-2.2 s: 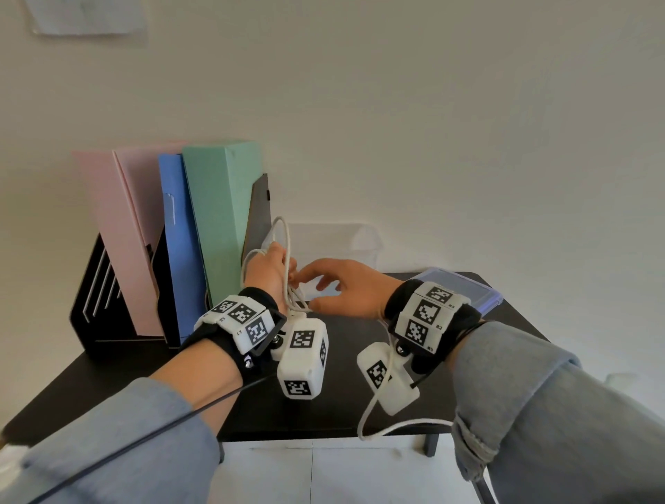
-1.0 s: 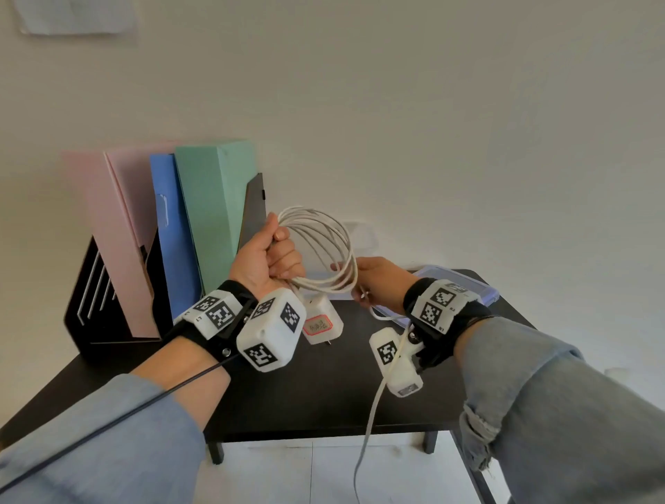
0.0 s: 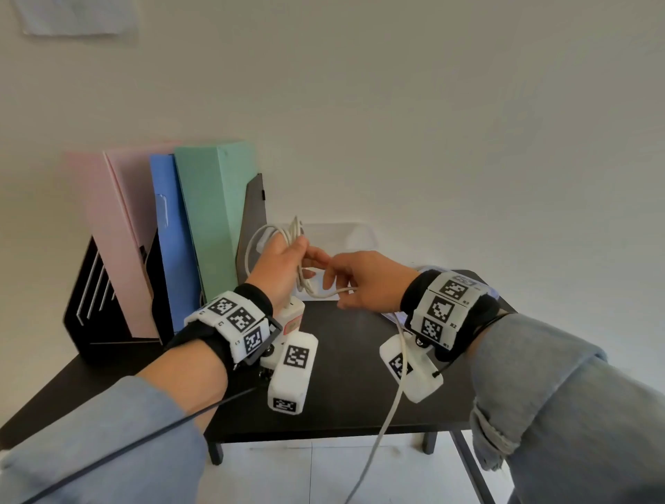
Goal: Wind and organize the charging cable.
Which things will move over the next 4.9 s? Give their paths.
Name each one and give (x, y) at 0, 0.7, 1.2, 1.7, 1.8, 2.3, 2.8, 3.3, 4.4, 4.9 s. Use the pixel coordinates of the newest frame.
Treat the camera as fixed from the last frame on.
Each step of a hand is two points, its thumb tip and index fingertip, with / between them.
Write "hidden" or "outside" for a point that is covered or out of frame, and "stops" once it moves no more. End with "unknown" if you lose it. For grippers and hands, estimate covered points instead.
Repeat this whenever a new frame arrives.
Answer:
white charging cable with adapter: (286, 255) (275, 245) (328, 291) (293, 241) (275, 238) (281, 267) (317, 284) (337, 309) (379, 275) (351, 271)
left hand: (302, 235)/(315, 245) (302, 239)/(307, 249) (328, 252)/(311, 277) (240, 205)/(251, 229) (225, 209)/(237, 227) (274, 227)/(284, 240) (331, 263)/(336, 275) (335, 255)/(337, 286) (352, 223)/(357, 251) (318, 227)/(329, 258)
right hand: (339, 299)/(328, 285) (350, 303)/(363, 304) (362, 255)/(378, 272) (390, 252)/(392, 274) (393, 256)/(397, 280) (342, 271)/(344, 273) (318, 286)/(329, 280) (332, 284)/(324, 238) (383, 246)/(401, 266) (358, 237)/(375, 258)

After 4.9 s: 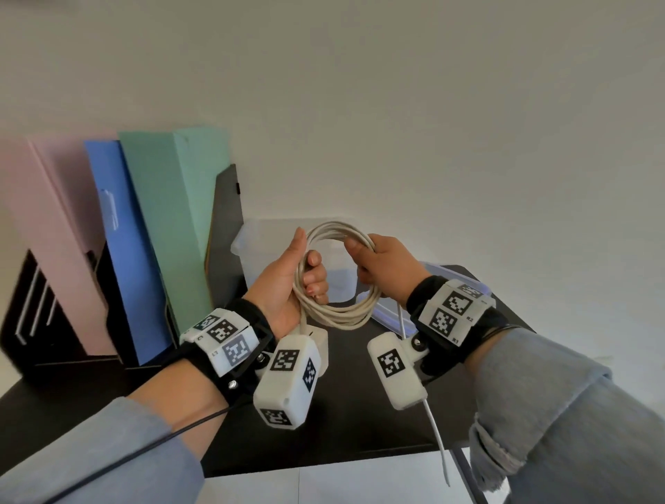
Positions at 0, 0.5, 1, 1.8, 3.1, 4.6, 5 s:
white charging cable with adapter: (337, 275) (324, 267) (282, 243) (316, 262) (296, 264) (268, 239) (270, 243)
left hand: (298, 226)/(312, 262) (281, 211)/(282, 250) (234, 199)/(245, 232) (284, 205)/(277, 245) (327, 241)/(318, 245) (300, 225)/(310, 242) (297, 225)/(298, 254)
right hand: (344, 236)/(364, 260) (336, 244)/(350, 259) (352, 263)/(358, 275) (322, 262)/(329, 263) (297, 293)/(302, 312) (335, 259)/(337, 263) (356, 229)/(357, 248)

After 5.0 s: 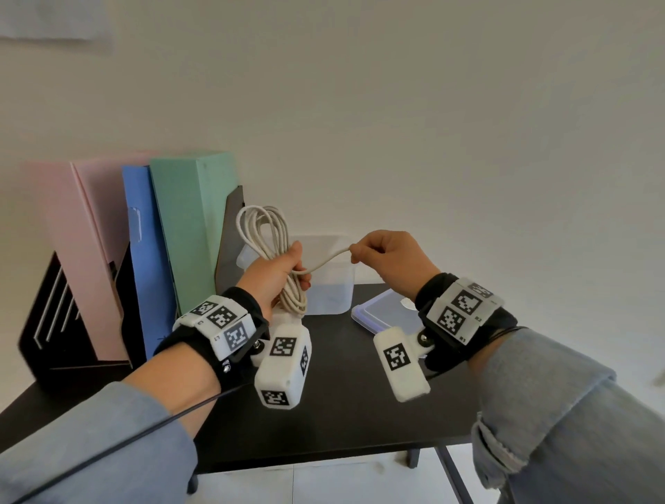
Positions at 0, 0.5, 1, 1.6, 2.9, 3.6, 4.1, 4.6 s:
white charging cable with adapter: (276, 256) (300, 260) (349, 277) (305, 265) (327, 272) (329, 278) (327, 282) (332, 284)
left hand: (301, 241)/(301, 266) (329, 254)/(318, 276) (362, 288)/(341, 307) (326, 279)/(329, 284) (356, 262)/(335, 292) (358, 273)/(336, 301) (357, 282)/(335, 303) (366, 288)/(340, 308)
right hand: (352, 245)/(353, 262) (358, 220)/(358, 238) (353, 234)/(374, 249) (319, 273)/(318, 283) (352, 272)/(343, 262) (352, 281)/(347, 270) (345, 271)/(337, 250) (339, 244)/(335, 256)

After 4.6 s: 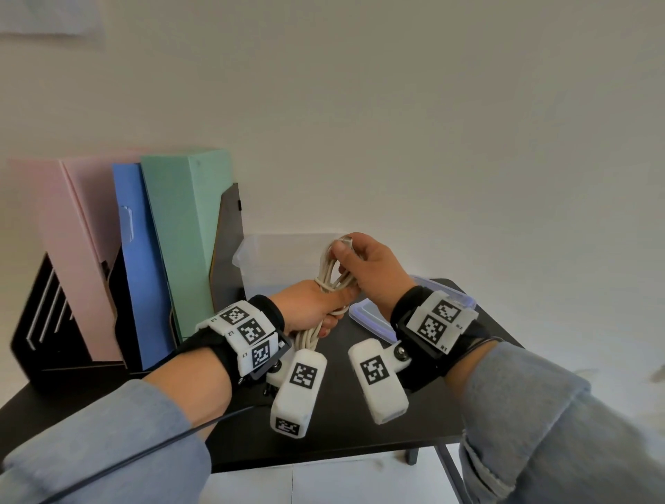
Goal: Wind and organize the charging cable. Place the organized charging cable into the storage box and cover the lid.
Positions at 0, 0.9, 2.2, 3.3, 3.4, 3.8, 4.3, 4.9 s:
white charging cable with adapter: (327, 283) (333, 280) (326, 293) (313, 221) (315, 211) (324, 214) (319, 229) (329, 239)
left hand: (363, 286)/(336, 307) (362, 294)/(338, 306) (337, 319)/(317, 324) (331, 309)/(320, 289) (326, 302)/(316, 284) (266, 236)/(263, 240) (267, 232)/(259, 243) (275, 234)/(267, 244)
right hand: (334, 242)/(330, 255) (376, 217)/(362, 237) (354, 238)/(346, 259) (363, 206)/(356, 215) (367, 200)/(360, 210) (364, 213)/(358, 217) (350, 239)/(346, 233) (362, 243)/(361, 241)

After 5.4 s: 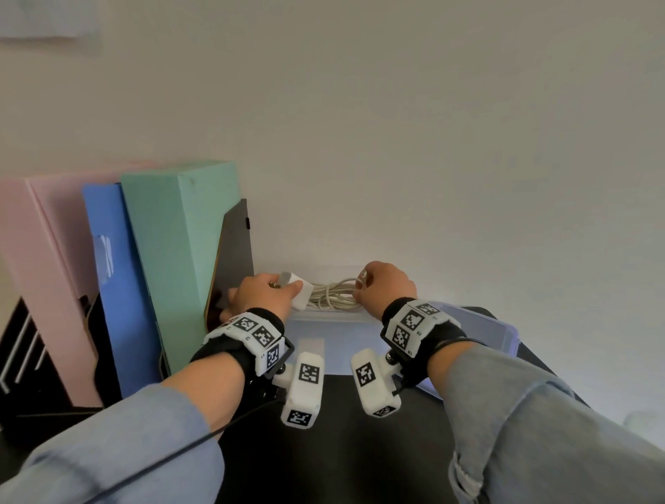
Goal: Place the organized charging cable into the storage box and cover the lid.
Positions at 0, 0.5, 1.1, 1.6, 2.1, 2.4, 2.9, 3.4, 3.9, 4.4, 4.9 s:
white charging cable with adapter: (330, 295) (317, 337) stops
clear lid with blue rim: (468, 338) (468, 338) (468, 338) (467, 359) (475, 356) (512, 332) (514, 292) (510, 241) (328, 260) (315, 264) (376, 284)
clear plastic storage box: (327, 327) (327, 327) (327, 327) (327, 327) (327, 327) (327, 327) (327, 327) (327, 327) (327, 327) (327, 327) (378, 338)
left hand: (297, 277)/(283, 282) (295, 286)/(266, 276) (394, 286)/(394, 274) (440, 378)/(431, 385) (436, 368)/(425, 371) (468, 353)/(459, 365) (415, 307)/(439, 322) (395, 277)/(423, 297) (252, 268)/(262, 277) (250, 269)/(245, 277) (319, 287)/(315, 300)
right hand: (359, 289)/(363, 290) (359, 294)/(362, 283) (495, 338)/(486, 331) (504, 379)/(510, 376) (488, 369)/(496, 383) (517, 334)/(505, 341) (454, 303)/(467, 316) (441, 276)/(453, 284) (416, 265)/(414, 281) (386, 289)/(390, 292) (446, 288)/(451, 296)

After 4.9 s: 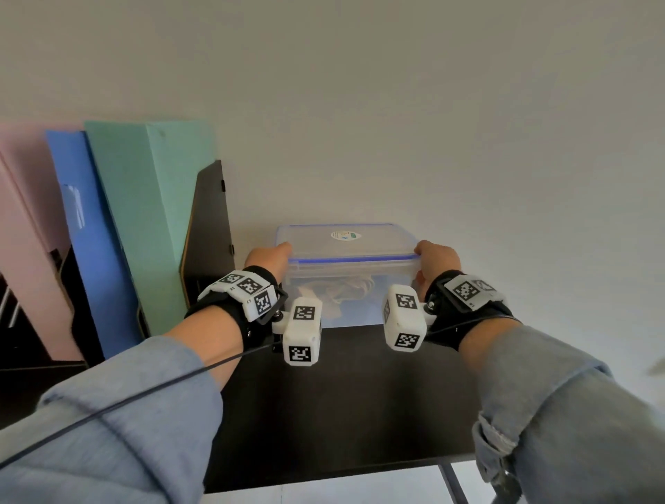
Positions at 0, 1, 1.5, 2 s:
clear plastic storage box: (348, 290) (347, 291) (337, 278) (338, 279)
left hand: (294, 247)/(290, 260) (287, 249)/(287, 251) (286, 239)/(279, 247) (287, 238)/(280, 250)
right hand: (413, 248)/(417, 254) (412, 247)/(417, 257) (395, 237)/(395, 248) (398, 234)/(396, 250)

